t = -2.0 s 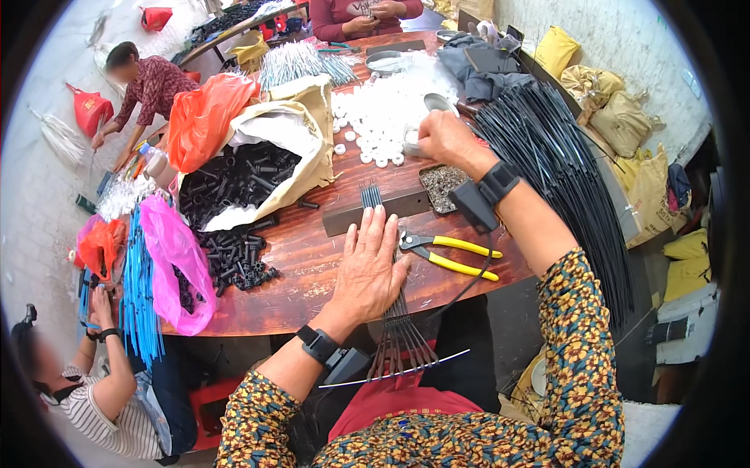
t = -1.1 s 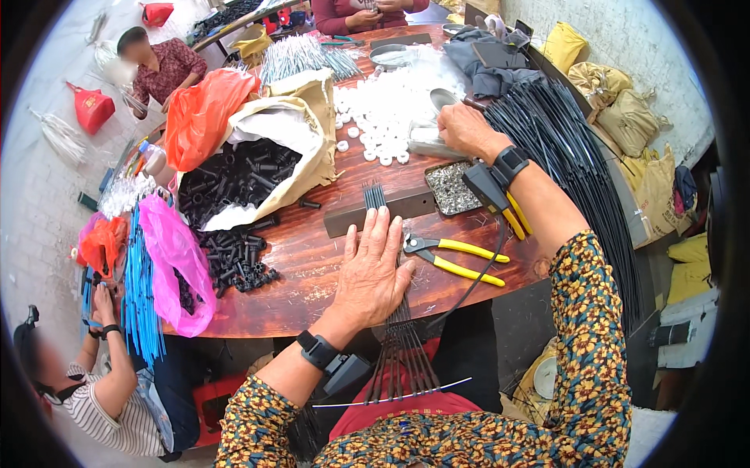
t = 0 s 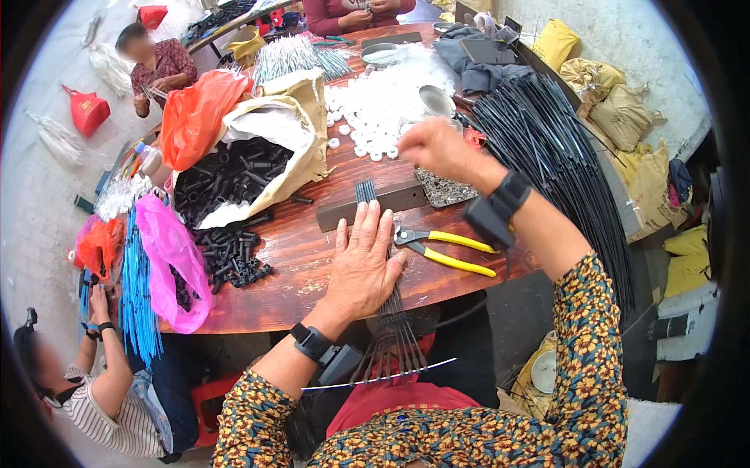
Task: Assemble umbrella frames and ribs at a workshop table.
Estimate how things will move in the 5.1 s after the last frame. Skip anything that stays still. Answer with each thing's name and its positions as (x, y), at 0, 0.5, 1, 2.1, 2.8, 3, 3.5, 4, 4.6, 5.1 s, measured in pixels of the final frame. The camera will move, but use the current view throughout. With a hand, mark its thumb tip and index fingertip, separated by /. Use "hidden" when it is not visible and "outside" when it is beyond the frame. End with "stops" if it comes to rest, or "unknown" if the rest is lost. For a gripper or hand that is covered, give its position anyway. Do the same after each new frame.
long white guide rod: (381, 379) (373, 377) (364, 386) (367, 388) (373, 388) (377, 384) (382, 385) (385, 386) (383, 386) (389, 384)
short thin silver wire: hidden hidden (379, 178) (368, 179) (369, 180) (369, 178) (368, 177) (365, 179) stops
right hand: (405, 153)/(403, 151) (394, 204)/(381, 189) (400, 178)/(390, 172) (408, 172)/(381, 174) (392, 178)/(378, 177) (394, 178)/(380, 177) (393, 174)/(381, 170) (390, 175)/(367, 167) (394, 175)/(361, 174) (397, 173)/(365, 175)

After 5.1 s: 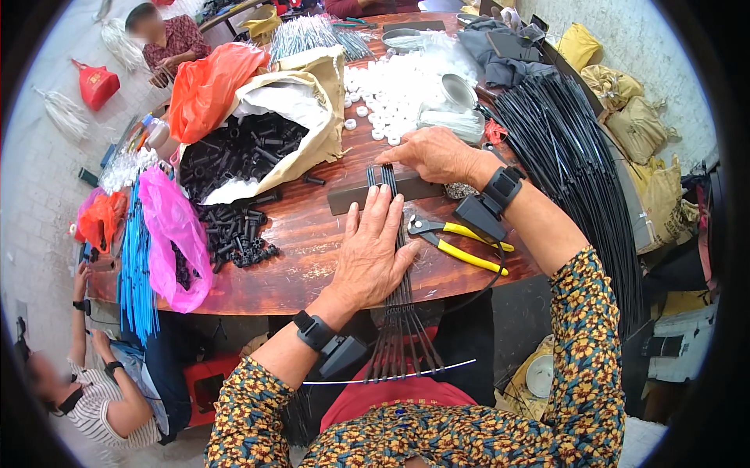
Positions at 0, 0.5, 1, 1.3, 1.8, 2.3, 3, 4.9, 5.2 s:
long white guide rod: (390, 378) (388, 382) (381, 385) (368, 387) (363, 389) (378, 385) (383, 382) stops

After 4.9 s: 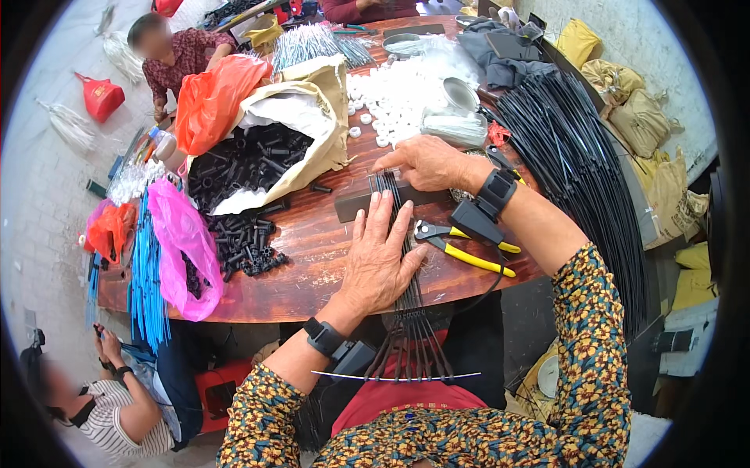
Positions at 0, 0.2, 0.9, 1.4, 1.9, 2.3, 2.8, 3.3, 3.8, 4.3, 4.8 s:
bundle of black umbrella ribs: (409, 302) (407, 303) (408, 302) (406, 300) (406, 300) (407, 300) (399, 312) stops
long white guide rod: (397, 379) (394, 381) (393, 381) (387, 378) (382, 375) (393, 370) (341, 402) (346, 402) (334, 405) stops
left hand: (422, 250)/(407, 203) (424, 251)/(407, 203) (423, 250)/(408, 205) (417, 249)/(402, 206) (418, 252)/(404, 207) (420, 252)/(400, 205) (414, 264)/(392, 213) stops
right hand: (408, 172)/(374, 168) (410, 171)/(378, 170) (402, 173)/(377, 163) (407, 161)/(388, 150) (394, 171)/(380, 159) (446, 119)/(441, 117) (459, 116)/(456, 115) (456, 117)/(452, 112) (422, 160)/(415, 161) (418, 176)/(399, 170) (416, 175)/(396, 170)

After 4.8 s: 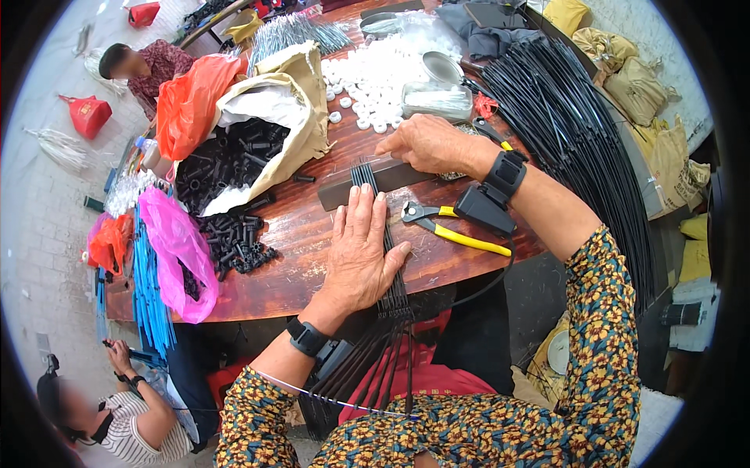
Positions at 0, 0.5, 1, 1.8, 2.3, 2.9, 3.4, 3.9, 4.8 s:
right hand: (403, 155)/(382, 152) (407, 147)/(375, 150) (406, 148)/(373, 149) (398, 148)/(371, 151) (393, 148)/(370, 150) (394, 145)/(370, 149) (393, 148)/(369, 151) (391, 149)/(369, 152) (372, 147)/(349, 142)

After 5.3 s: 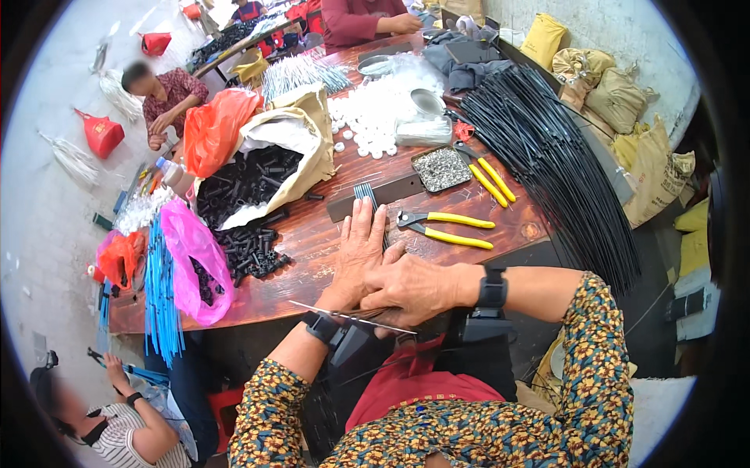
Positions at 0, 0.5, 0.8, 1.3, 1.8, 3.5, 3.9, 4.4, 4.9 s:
bundle of black umbrella ribs: (381, 292) (382, 232) (394, 322) (390, 324) (322, 298) (427, 290) (410, 282) (368, 305) (361, 319)
long white guide rod: (353, 318) (294, 21) hidden hidden hidden hidden hidden hidden hidden
short thin silver wire: hidden hidden (420, 388) (425, 369) (402, 298) hidden hidden hidden hidden
short thin silver wire: (375, 230) (397, 309) (417, 382) (419, 365) (392, 302) hidden hidden hidden hidden
left hand: (399, 248)/(380, 207) (351, 210)/(378, 214) (341, 303)/(430, 295) (382, 288)/(398, 287) (273, 281)/(288, 272) (385, 350)/(391, 347) (413, 363)/(418, 336) (416, 383)/(423, 376) (350, 371)/(353, 360)
right hand: (390, 326)/(365, 303) (319, 246)/(328, 216) (228, 290)/(306, 226) (362, 197)/(373, 176) (426, 345)/(410, 330) (429, 307)/(428, 278) (397, 341)/(393, 314) (368, 365)/(373, 349) (361, 357)/(360, 342)

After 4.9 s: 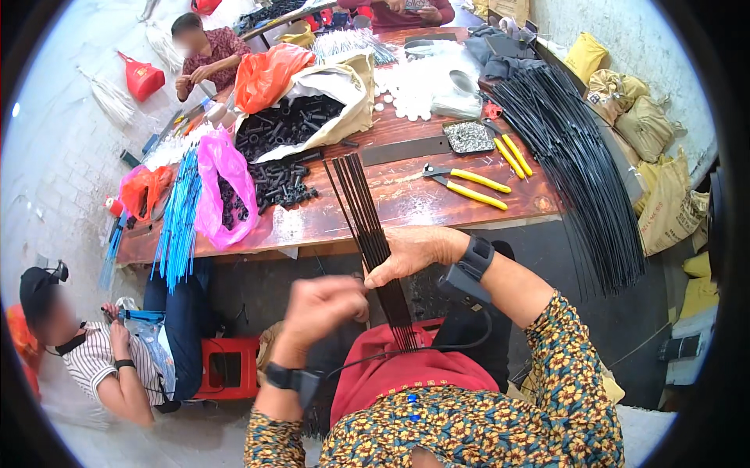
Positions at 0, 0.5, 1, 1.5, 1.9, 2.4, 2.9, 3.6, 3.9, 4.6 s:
bundle of black umbrella ribs: (375, 252) (365, 267) (399, 342) (400, 352) (404, 355) (402, 352) (403, 348) (398, 347) (396, 349) (400, 341)
short thin silver wire: hidden hidden (393, 257) (384, 252) (385, 252) (385, 246) (384, 244) (378, 241) (386, 248) (396, 246)
short thin silver wire: hidden hidden (390, 250) (377, 246) (380, 244) (381, 240) (380, 238) (373, 233) (386, 239) (396, 236)
left hand: (354, 303)/(359, 295) (342, 185)/(350, 149) (304, 441)/(365, 379) (367, 271)/(367, 266) (362, 270)/(366, 261) (348, 254)/(352, 253) (372, 260)/(374, 251) (373, 256)/(373, 249) (358, 279)/(363, 246) (291, 135)/(295, 129)
right hand: (368, 289)/(369, 277) (375, 311)/(351, 298) (374, 297)/(371, 309) (367, 295)/(360, 298) (369, 289)/(359, 293) (371, 280)/(364, 293) (365, 278)/(360, 289) (365, 276)/(361, 285) (375, 280)/(364, 288) (382, 276)/(377, 292)

